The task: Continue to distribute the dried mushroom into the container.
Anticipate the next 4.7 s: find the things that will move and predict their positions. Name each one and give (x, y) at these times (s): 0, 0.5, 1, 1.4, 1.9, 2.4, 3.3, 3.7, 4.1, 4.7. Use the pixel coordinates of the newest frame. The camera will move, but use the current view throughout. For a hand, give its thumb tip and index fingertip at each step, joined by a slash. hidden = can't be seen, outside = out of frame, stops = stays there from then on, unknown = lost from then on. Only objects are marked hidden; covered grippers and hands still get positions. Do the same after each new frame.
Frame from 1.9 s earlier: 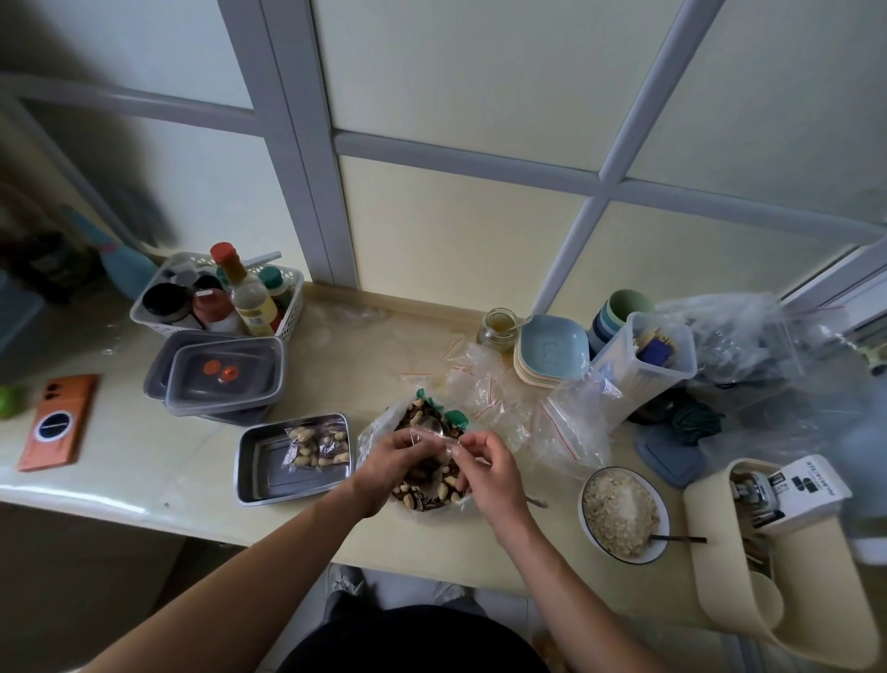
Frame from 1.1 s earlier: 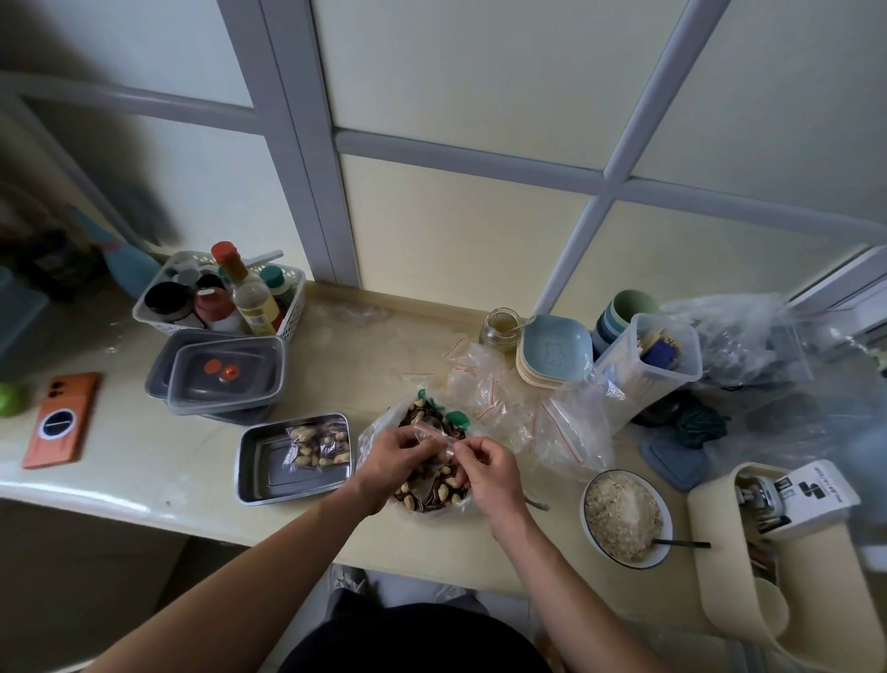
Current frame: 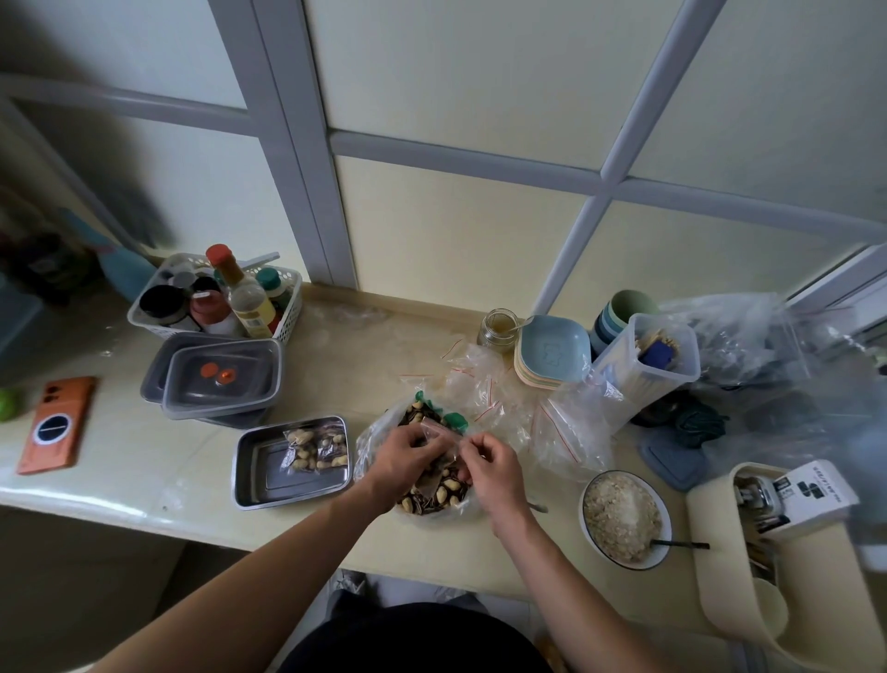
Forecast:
small clear zip bag of dried mushrooms: (439, 457) (439, 459) (441, 458) (442, 457) (442, 462) (439, 465) (442, 463) (437, 462) (425, 461) (338, 464)
left hand: (450, 437)/(448, 447) (450, 440)/(445, 452) (452, 443)/(445, 456) (450, 442)/(446, 449) (449, 439)/(448, 448) (443, 438)/(448, 453) (446, 438)/(441, 453) (441, 444)/(438, 455) (424, 437)/(425, 449) (363, 473)/(362, 451)
right hand: (462, 443)/(461, 457) (460, 444)/(459, 460) (458, 445)/(458, 460) (457, 444)/(459, 459) (453, 444)/(454, 460) (451, 448)/(455, 466) (448, 444)/(452, 460) (453, 455)/(456, 468) (445, 447)/(444, 465) (382, 453)/(369, 451)

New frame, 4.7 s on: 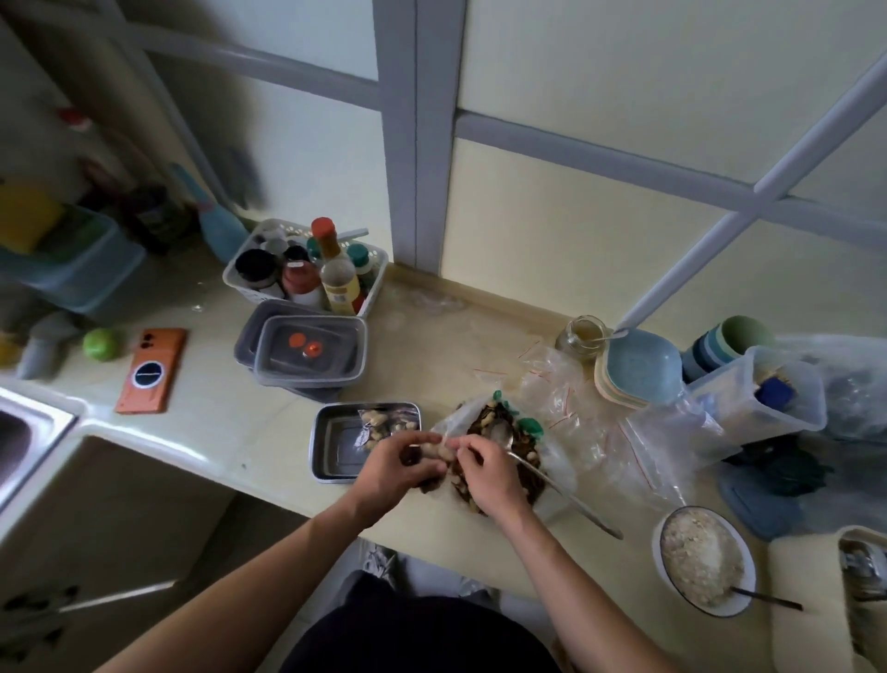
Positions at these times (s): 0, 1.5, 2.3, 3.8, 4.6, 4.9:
small clear zip bag of dried mushrooms: (434, 462) (341, 440) (358, 427) (363, 434) stops
small clear zip bag: hidden hidden (594, 435) (526, 472) stops
left hand: (444, 469)/(442, 446) (333, 452)/(334, 427) (414, 463)/(404, 422) (529, 489)/(513, 442) (526, 462)/(526, 477) (518, 462)/(512, 486)
right hand: (460, 450)/(447, 446) (359, 449)/(357, 434) (590, 445)/(595, 440) (533, 468)/(537, 478) (532, 459)/(536, 470) (542, 461)/(546, 467)

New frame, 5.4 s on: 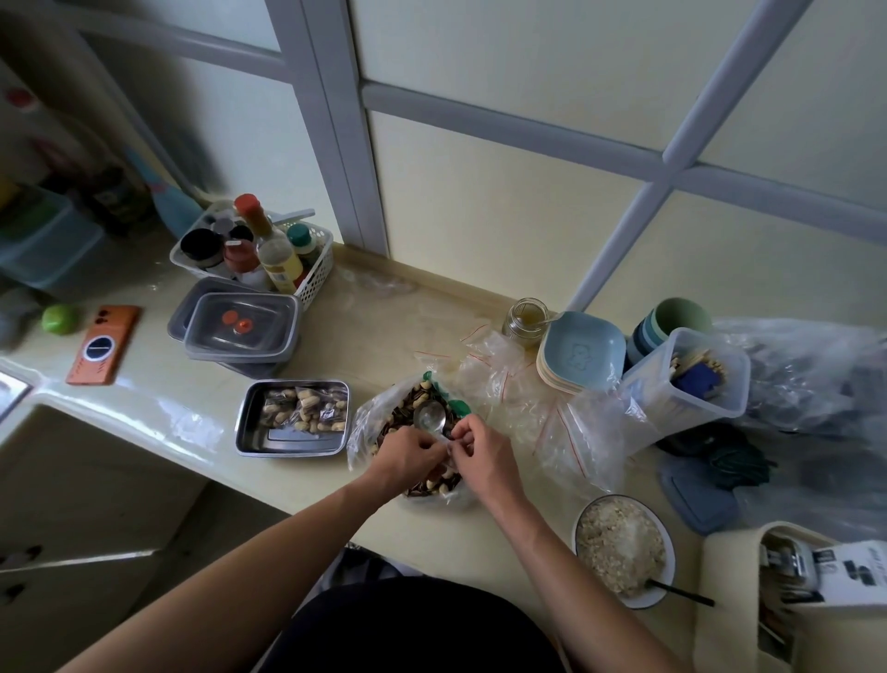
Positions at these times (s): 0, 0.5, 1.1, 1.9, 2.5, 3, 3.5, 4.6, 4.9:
small clear zip bag: (448, 451) (452, 450) (448, 448) (443, 447) (443, 458) (411, 461) (390, 460) (394, 491) (389, 482)
long metal spoon: (431, 418) (431, 418) (431, 418) (431, 418) (431, 418) (457, 454) (465, 452) (444, 446) (441, 462)
left hand: (440, 451)/(434, 473) (443, 451)/(456, 462) (435, 451)/(436, 467) (465, 469)/(448, 417) (467, 484)/(458, 454) (428, 472)/(421, 469) (404, 473)/(401, 462) (401, 508)/(405, 495) (398, 494)/(389, 488)
right hand: (451, 444)/(455, 441) (456, 439)/(457, 437) (461, 437)/(458, 437) (452, 437)/(448, 454) (447, 439)/(438, 449) (470, 469)/(459, 482) (493, 487)/(496, 472) (466, 437)/(464, 441) (469, 448)/(464, 462)

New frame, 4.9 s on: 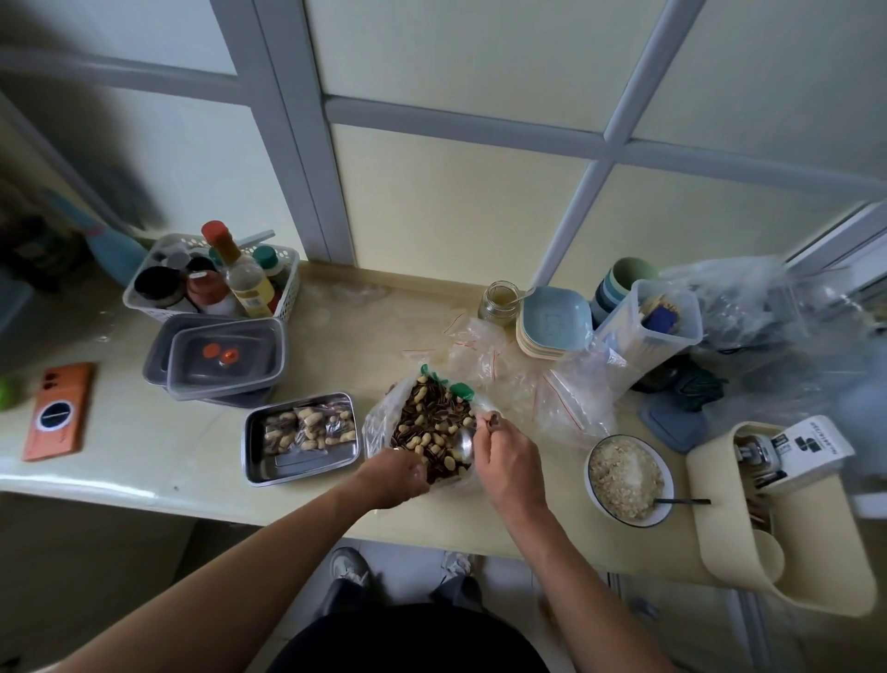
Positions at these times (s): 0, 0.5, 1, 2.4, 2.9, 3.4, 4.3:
small clear zip bag: (414, 475) (415, 476) (430, 442) (434, 422) (438, 406) (435, 406) (435, 413)
long metal spoon: (473, 436) (490, 448) (508, 427) (476, 390) (467, 381) (466, 385) (464, 403)
left hand: (426, 483)/(415, 481) (427, 493)/(410, 488) (440, 446)/(429, 443) (453, 428)/(436, 410) (458, 413)/(441, 396) stops
right hand: (491, 419)/(486, 435) (511, 437)/(490, 445) (529, 415)/(508, 423) (481, 377)/(476, 384) (477, 377)/(469, 370) (478, 380)/(472, 376) (478, 404)/(469, 395)

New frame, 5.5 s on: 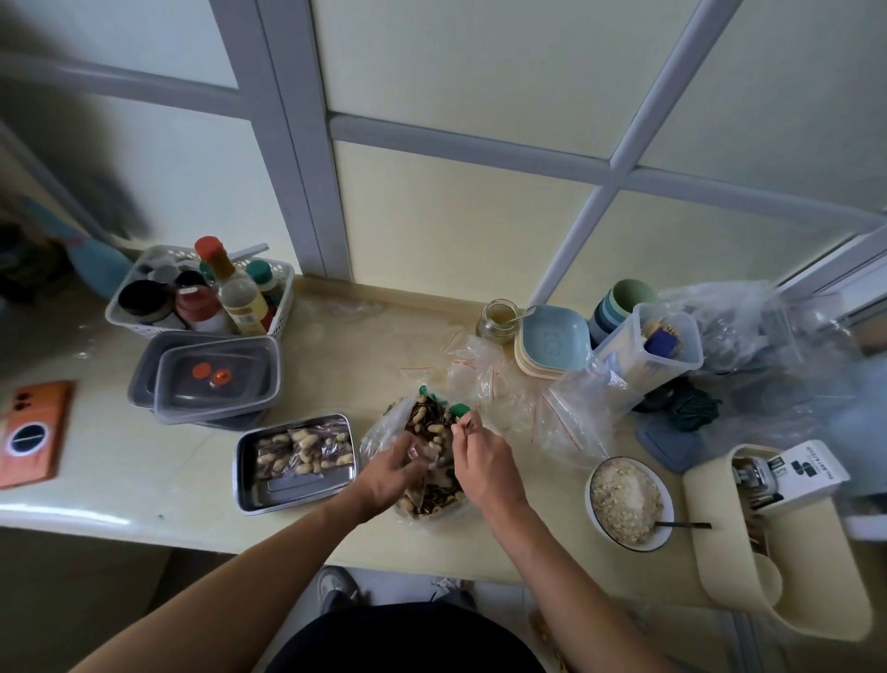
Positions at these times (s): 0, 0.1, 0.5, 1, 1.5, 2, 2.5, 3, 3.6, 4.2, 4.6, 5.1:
small clear zip bag: (417, 459) (412, 456) (409, 453) (428, 447) (440, 442) (439, 443) (436, 434) (434, 437) (405, 443) (405, 449) (407, 450) (419, 446)
long metal spoon: (459, 432) (454, 432) (488, 445) (514, 423) (511, 419) (481, 434) (479, 440) (476, 447) (497, 456) (475, 428) (469, 442) (506, 433)
left hand: (423, 464)/(423, 458) (417, 456)/(420, 447) (422, 469)/(413, 461) (436, 457)/(436, 448) (449, 452)/(445, 442) (450, 458)/(451, 431) (449, 448)/(445, 418) (444, 449)/(442, 422) (414, 452)/(411, 431) (415, 463)/(403, 430) (415, 466)/(400, 447) (429, 458)/(421, 440)
right hand: (461, 422)/(464, 428) (461, 422)/(461, 432) (507, 435)/(489, 443) (545, 413)/(525, 424) (539, 406)/(524, 421) (484, 437)/(479, 434) (486, 447)/(480, 435) (487, 454)/(477, 443) (517, 432)/(503, 453) (475, 409)/(469, 424) (474, 427)/(462, 435) (527, 417)/(514, 430)

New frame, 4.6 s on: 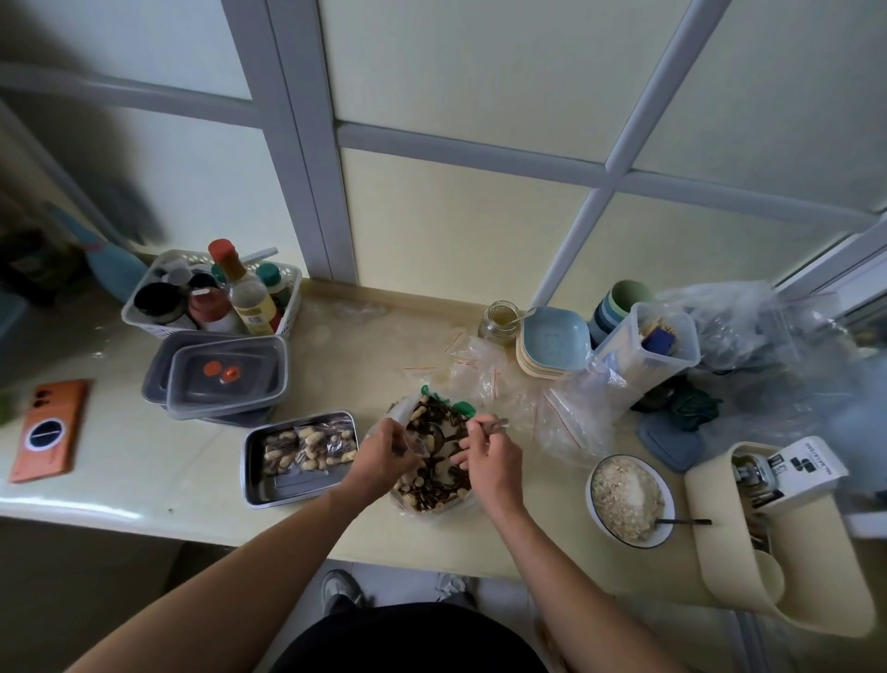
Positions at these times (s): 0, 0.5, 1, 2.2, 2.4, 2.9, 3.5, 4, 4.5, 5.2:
small clear zip bag: (410, 445) (422, 442) (433, 441) (414, 435) (412, 434) (430, 445) (440, 442) (440, 441) (440, 424) (434, 434)
long metal spoon: (470, 434) (505, 424) (472, 443) (495, 458) (486, 452) (545, 468) (545, 468) (545, 468) (545, 468) hidden
left hand: (418, 461)/(404, 442) (432, 454)/(424, 436) (445, 446)/(433, 430) (435, 451)/(414, 433) (432, 451)/(412, 433) (446, 461)/(427, 436) (447, 467)/(431, 433) (448, 459)/(437, 430) (447, 425)/(443, 420) (444, 425)/(445, 431)
right hand: (475, 423)/(464, 430) (527, 411)/(514, 423) (477, 444)/(473, 442) (485, 467)/(478, 481) (467, 452)/(461, 465) (442, 450)/(449, 451) (460, 427)/(464, 431) (462, 430)/(463, 435) (468, 420)/(457, 404) (452, 428)/(456, 431)

